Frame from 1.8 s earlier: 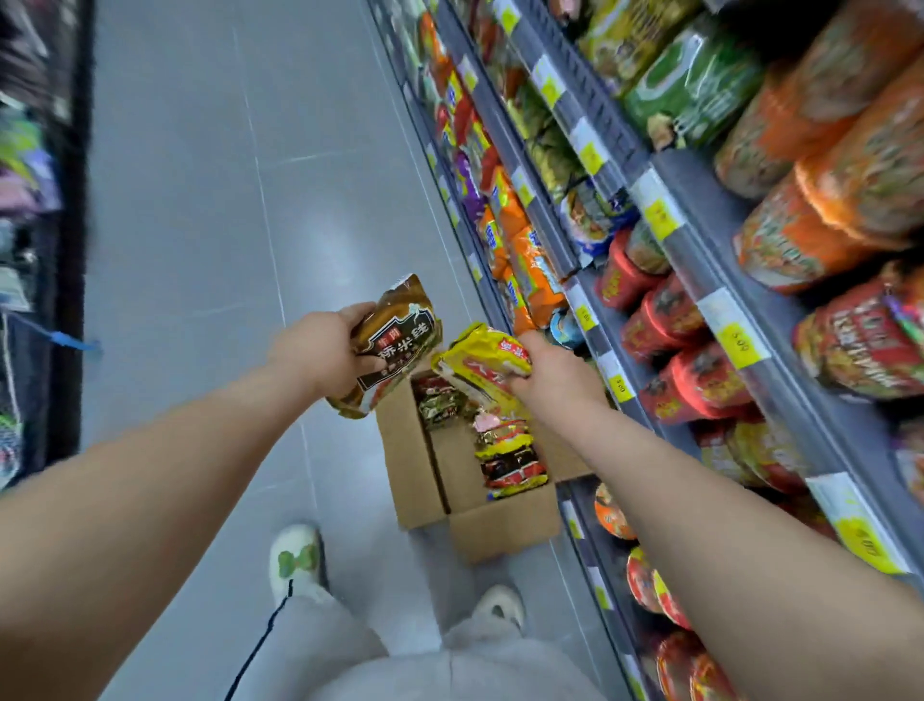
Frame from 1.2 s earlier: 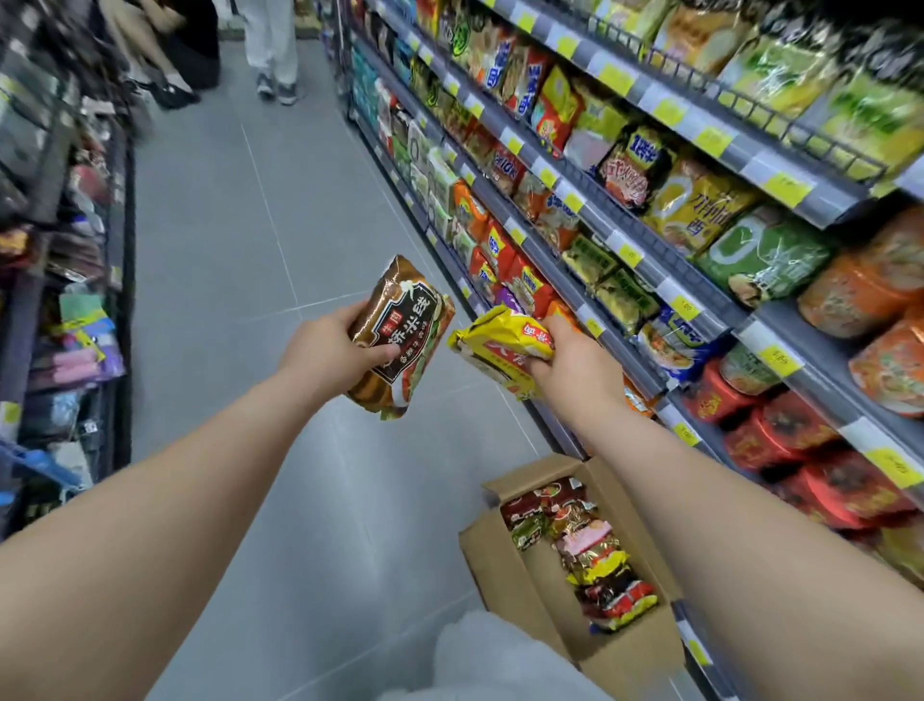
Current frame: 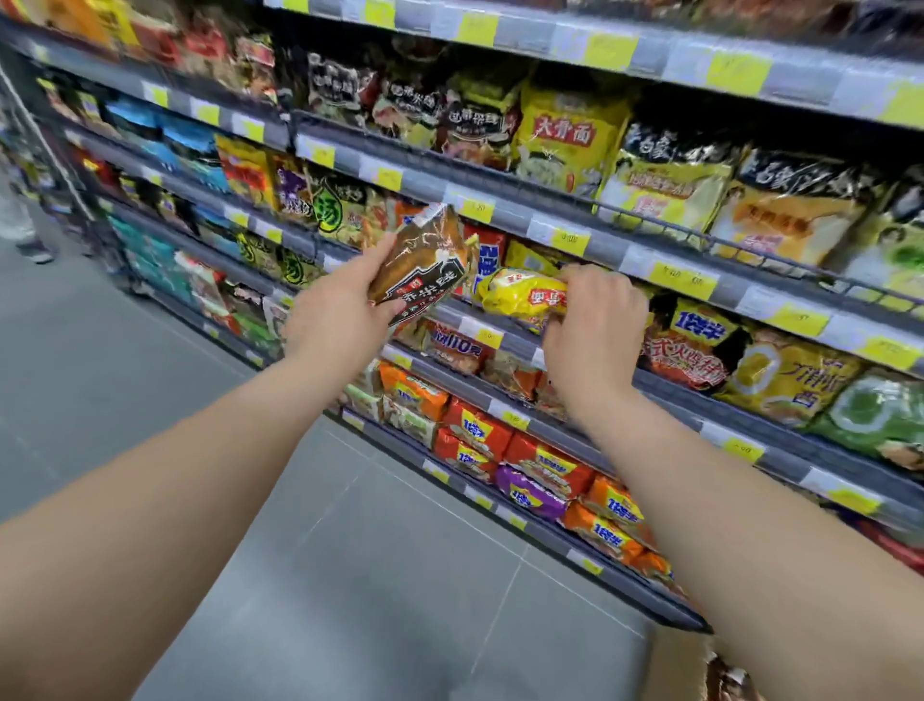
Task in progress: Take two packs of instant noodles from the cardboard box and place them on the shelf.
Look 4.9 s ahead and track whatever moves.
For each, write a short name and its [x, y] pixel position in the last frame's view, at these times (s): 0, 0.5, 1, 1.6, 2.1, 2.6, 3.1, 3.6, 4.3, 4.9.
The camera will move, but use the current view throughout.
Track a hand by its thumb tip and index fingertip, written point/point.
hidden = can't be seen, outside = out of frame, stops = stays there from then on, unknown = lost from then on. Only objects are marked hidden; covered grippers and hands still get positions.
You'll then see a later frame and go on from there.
brown rice noodle pack: [426, 264] [441, 120] [440, 97] [430, 103] [435, 97] [432, 99] [442, 124] hidden hidden hidden
yellow noodle pack with red label: [523, 296] [500, 147] [486, 133] [487, 116] [515, 108] [515, 109] [516, 130] hidden hidden hidden
left hand: [400, 293]/[387, 224] [413, 152]/[419, 95] [432, 121]/[457, 82] [434, 122]/[455, 88] [450, 144]/[455, 116] [448, 144]/[459, 127] [566, 301]/[595, 279] outside outside outside
right hand: [567, 321]/[560, 285] [545, 186]/[535, 146] [537, 188]/[540, 147] [541, 165]/[553, 131] [503, 152]/[529, 127] [509, 151]/[543, 127] [607, 365]/[657, 358] outside outside outside

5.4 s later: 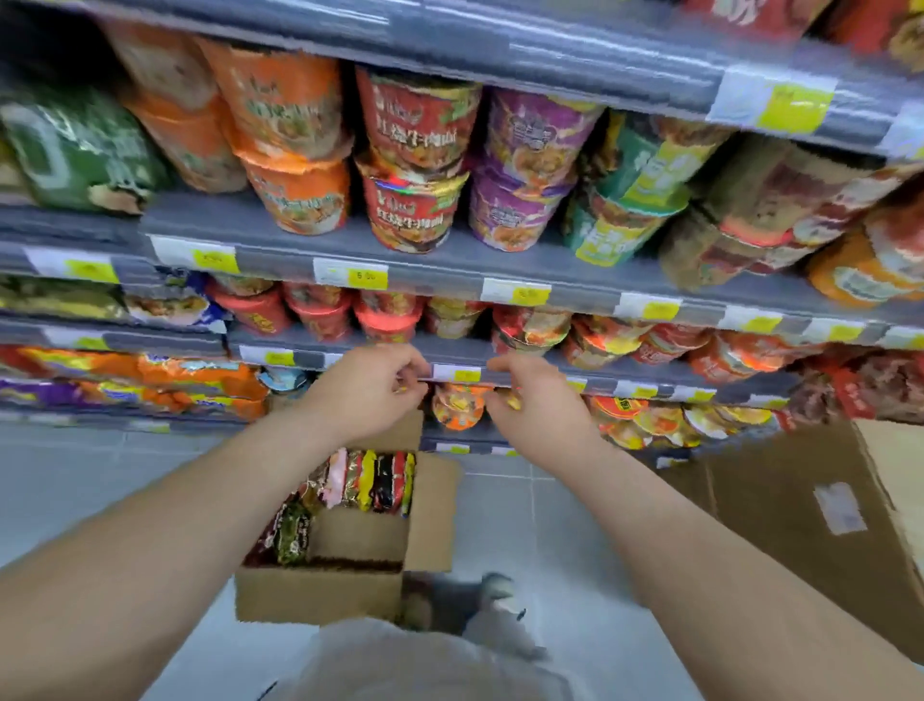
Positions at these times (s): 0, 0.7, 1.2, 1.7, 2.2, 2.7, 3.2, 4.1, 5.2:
dark red rice noodle pack: [267, 538] [267, 538] [267, 538] [272, 521] [280, 513] [259, 516] [196, 532] outside hidden
green rice noodle pack: [294, 532] [294, 532] [294, 532] [310, 550] [326, 550] [302, 515] [282, 488] outside hidden
left hand: [422, 385]/[426, 372] [234, 521]/[228, 514] [267, 548]/[261, 529] [273, 541]/[256, 525] [276, 532]/[259, 508] [268, 526]/[243, 510] [206, 558]/[154, 514] outside unknown
right hand: [487, 386]/[488, 356] [290, 448]/[277, 440] [308, 524]/[291, 515] [322, 533]/[297, 532] [341, 532]/[316, 539] [310, 518]/[294, 494] [278, 489]/[271, 442] outside outside

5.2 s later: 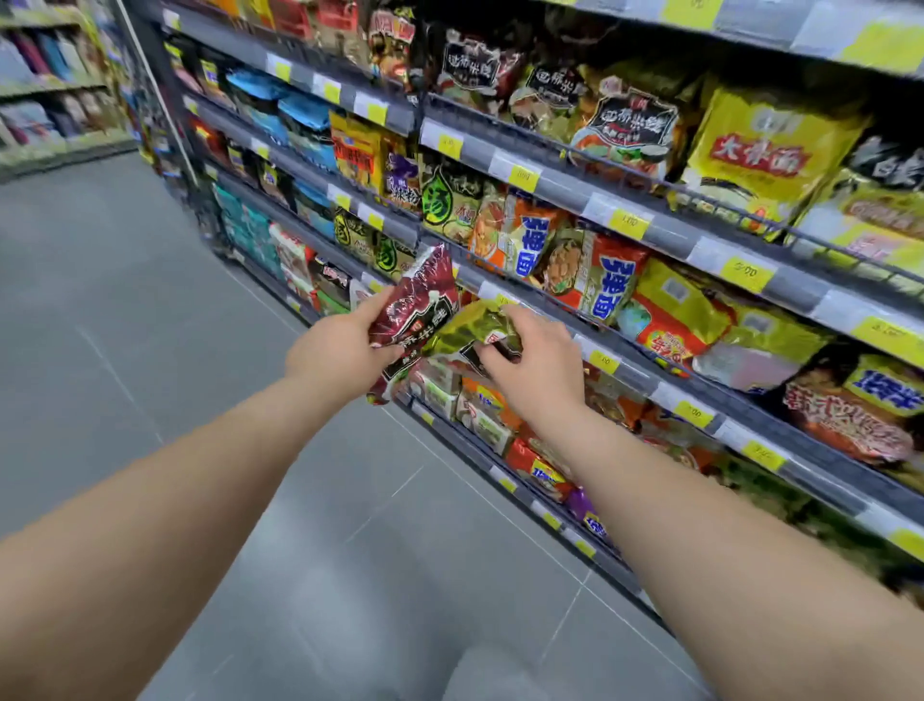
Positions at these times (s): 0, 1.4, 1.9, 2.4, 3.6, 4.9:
dark red rice noodle pack: [414, 315] [445, 29] [433, 48] [424, 40] [414, 49] hidden
green rice noodle pack: [474, 335] [484, 74] [483, 70] [491, 59] [486, 73] hidden
left hand: [400, 338]/[391, 277] [444, 63]/[469, 19] [435, 62]/[467, 39] [451, 89]/[464, 59] [480, 172]/[501, 142] unknown
right hand: [484, 337]/[500, 301] [513, 121]/[516, 94] [521, 105]/[526, 70] [496, 94]/[521, 56] [509, 191]/[537, 183] unknown

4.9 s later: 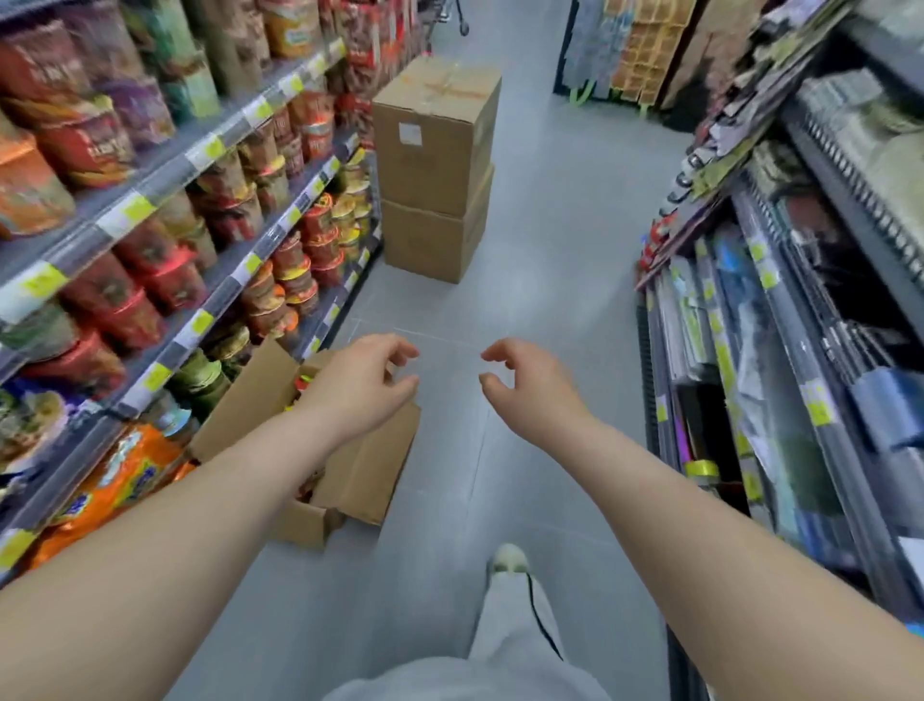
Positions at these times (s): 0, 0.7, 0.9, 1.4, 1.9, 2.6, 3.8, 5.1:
red and white noodle pack: hidden hidden [320, 376] [320, 376] [320, 376] [322, 375] [328, 399] [373, 291]
yellow and blue noodle pack: hidden hidden [325, 370] [325, 370] [325, 370] [327, 370] [335, 395] [322, 272]
left hand: [417, 372]/[419, 351] [365, 182]/[357, 175] [333, 156]/[326, 151] [301, 183]/[287, 185] [306, 256]/[297, 268] [335, 381]/[322, 385] [332, 404]/[328, 412] [387, 301]/[389, 311]
right hand: [486, 368]/[483, 349] [412, 165]/[404, 165] [374, 135]/[366, 137] [304, 149]/[294, 156] [286, 228]/[280, 237] [310, 363]/[312, 372] [322, 389]/[326, 401] [311, 260]/[305, 268]

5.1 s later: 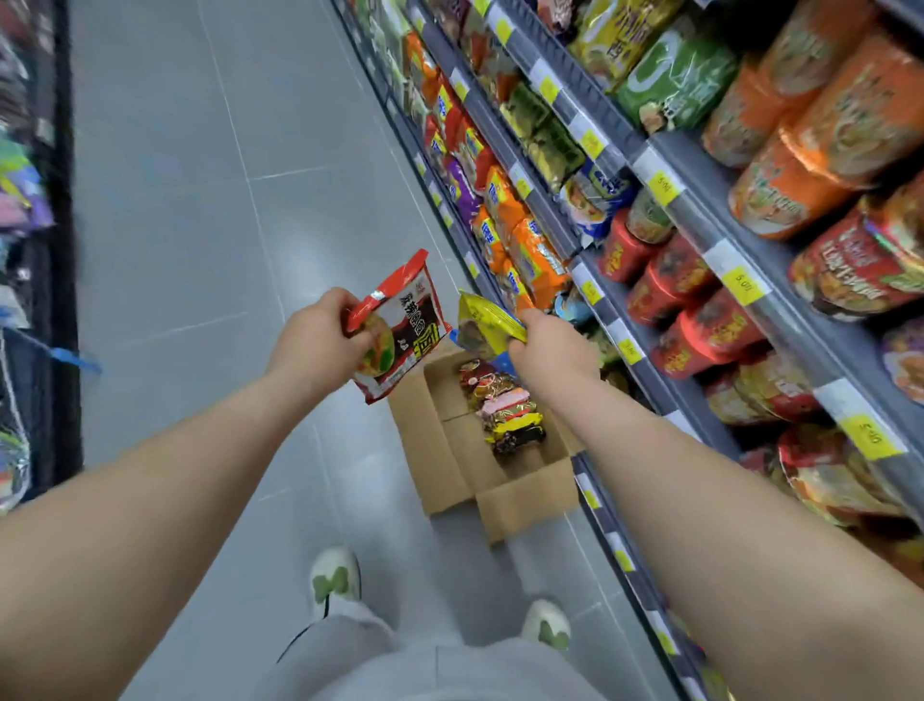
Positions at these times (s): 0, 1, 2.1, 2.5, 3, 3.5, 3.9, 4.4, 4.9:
red and white noodle pack: [400, 327] outside outside outside outside outside outside hidden hidden
yellow and blue noodle pack: [488, 327] outside outside outside outside outside outside hidden hidden
left hand: [374, 326]/[361, 315] outside outside outside outside outside outside [492, 88]/[521, 106] [540, 427]/[564, 444]
right hand: [519, 335]/[519, 331] outside outside outside outside outside outside [459, 152]/[485, 171] [474, 497]/[506, 514]

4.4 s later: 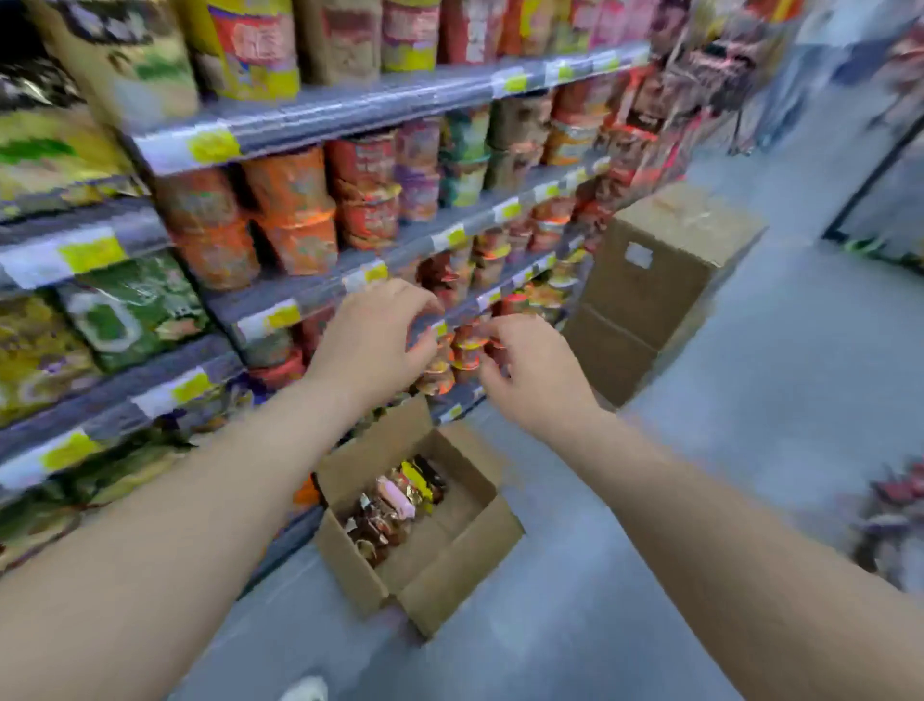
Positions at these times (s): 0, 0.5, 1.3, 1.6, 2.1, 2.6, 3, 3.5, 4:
black noodle pack: [430, 474] [430, 474] [430, 474] [430, 474] [430, 474] [430, 474] [430, 474] [445, 462] [439, 463]
left hand: [429, 334]/[433, 318] [575, 330]/[574, 320] [517, 265]/[508, 262] [486, 317]/[473, 322] [454, 391]/[447, 397] [438, 464]/[423, 469] [434, 481]/[415, 477] [423, 472]/[405, 481] [419, 477]/[404, 485]
right hand: [484, 355]/[481, 344] [623, 353]/[617, 342] [550, 255]/[538, 255] [502, 286]/[486, 290] [453, 352]/[442, 359] [441, 437]/[433, 446] [433, 456]/[421, 465] [437, 445]/[433, 452] [436, 442]/[429, 450]

